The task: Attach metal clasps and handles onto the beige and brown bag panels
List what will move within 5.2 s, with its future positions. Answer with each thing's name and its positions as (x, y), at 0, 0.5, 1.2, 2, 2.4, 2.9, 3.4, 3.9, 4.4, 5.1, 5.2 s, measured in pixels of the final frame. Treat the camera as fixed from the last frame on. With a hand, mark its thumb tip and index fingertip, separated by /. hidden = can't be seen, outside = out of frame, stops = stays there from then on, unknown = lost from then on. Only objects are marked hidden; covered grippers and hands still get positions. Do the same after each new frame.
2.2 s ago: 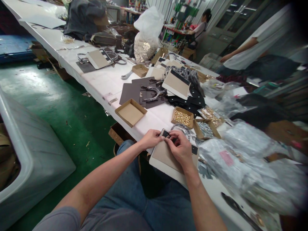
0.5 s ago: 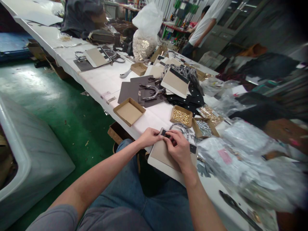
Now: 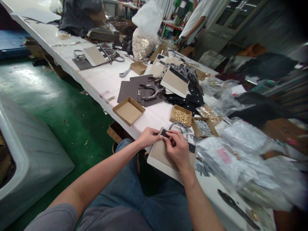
beige bag panel with black strip and handle: (168, 154) (169, 153) (176, 156) (181, 158) (180, 159) (179, 159) (181, 159) (175, 153) (169, 153) (172, 159) (173, 157)
left hand: (164, 137)/(165, 138) (166, 136)/(163, 139) (166, 138)/(158, 138) (172, 139)/(163, 140) (171, 140)/(164, 141) (171, 140)/(164, 142) (171, 140)/(163, 141) (165, 134)/(159, 136) (162, 134)/(155, 136) (165, 138)/(157, 139) (165, 138)/(158, 139)
right hand: (166, 137)/(165, 134) (166, 136)/(164, 134) (168, 142)/(163, 139) (208, 159)/(202, 154) (211, 170)/(211, 169) (217, 174)/(212, 171) (214, 160)/(204, 153) (192, 150)/(191, 140) (188, 147)/(185, 142) (193, 153)/(187, 148) (192, 152)/(188, 148)

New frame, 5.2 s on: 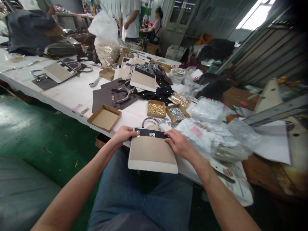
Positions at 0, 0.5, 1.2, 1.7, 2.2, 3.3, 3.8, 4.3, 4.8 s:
right hand: (167, 139)/(163, 137) (167, 139)/(163, 137) (168, 139)/(163, 138) (170, 138)/(167, 136) (175, 133)/(175, 132) (168, 136)/(166, 134) (168, 138)/(166, 136) (170, 139)/(167, 136) (170, 142)/(167, 139)

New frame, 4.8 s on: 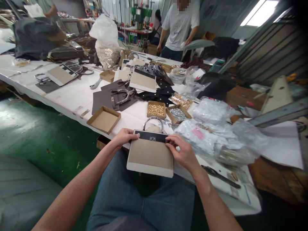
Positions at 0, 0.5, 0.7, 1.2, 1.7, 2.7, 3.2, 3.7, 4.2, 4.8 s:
beige bag panel with black strip and handle: (151, 153) (151, 152) (151, 153) (150, 152) (151, 153) (153, 152) (153, 152) (161, 151) (160, 152) (171, 150)
small silver metal plate: (178, 148) (176, 144) (173, 143) (175, 146) (175, 145) (170, 140) (168, 138) (176, 138) (173, 138) (184, 136)
left hand: (141, 136)/(137, 139) (142, 136)/(136, 138) (141, 136)/(136, 138) (141, 136)/(135, 138) (142, 136)/(135, 138) (142, 136)/(137, 139) (142, 135)/(135, 139) (150, 135)/(144, 137) (150, 137)/(143, 136) (157, 135)/(150, 136)
right hand: (169, 144)/(166, 140) (169, 141)/(165, 138) (168, 142)/(165, 138) (168, 143)/(166, 139) (169, 143)/(167, 138) (168, 141)/(165, 138) (171, 138)/(171, 133) (176, 136)/(176, 130) (176, 139)/(177, 132) (185, 138)/(187, 133)

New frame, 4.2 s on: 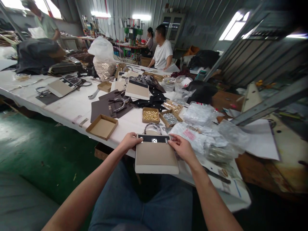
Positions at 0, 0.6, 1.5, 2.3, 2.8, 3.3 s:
beige bag panel with black strip and handle: (155, 153) (165, 151) (159, 152) (163, 150) (160, 151) (163, 150)
black metal pliers: (216, 175) (216, 175) (211, 171) (221, 165) (201, 147) (184, 139)
small silver metal plate: (167, 140) (176, 137) (169, 139) (174, 139) (171, 138) hidden
left hand: (146, 140)/(139, 139) (152, 138)/(146, 139) (147, 138)/(142, 140) (152, 136)/(147, 137) (147, 137)/(142, 139) (148, 134)/(143, 137)
right hand: (169, 140)/(170, 135) (177, 139)/(179, 134) (209, 164)/(210, 160) (211, 164)/(214, 159) (191, 145)/(191, 143) (174, 137)/(176, 141)

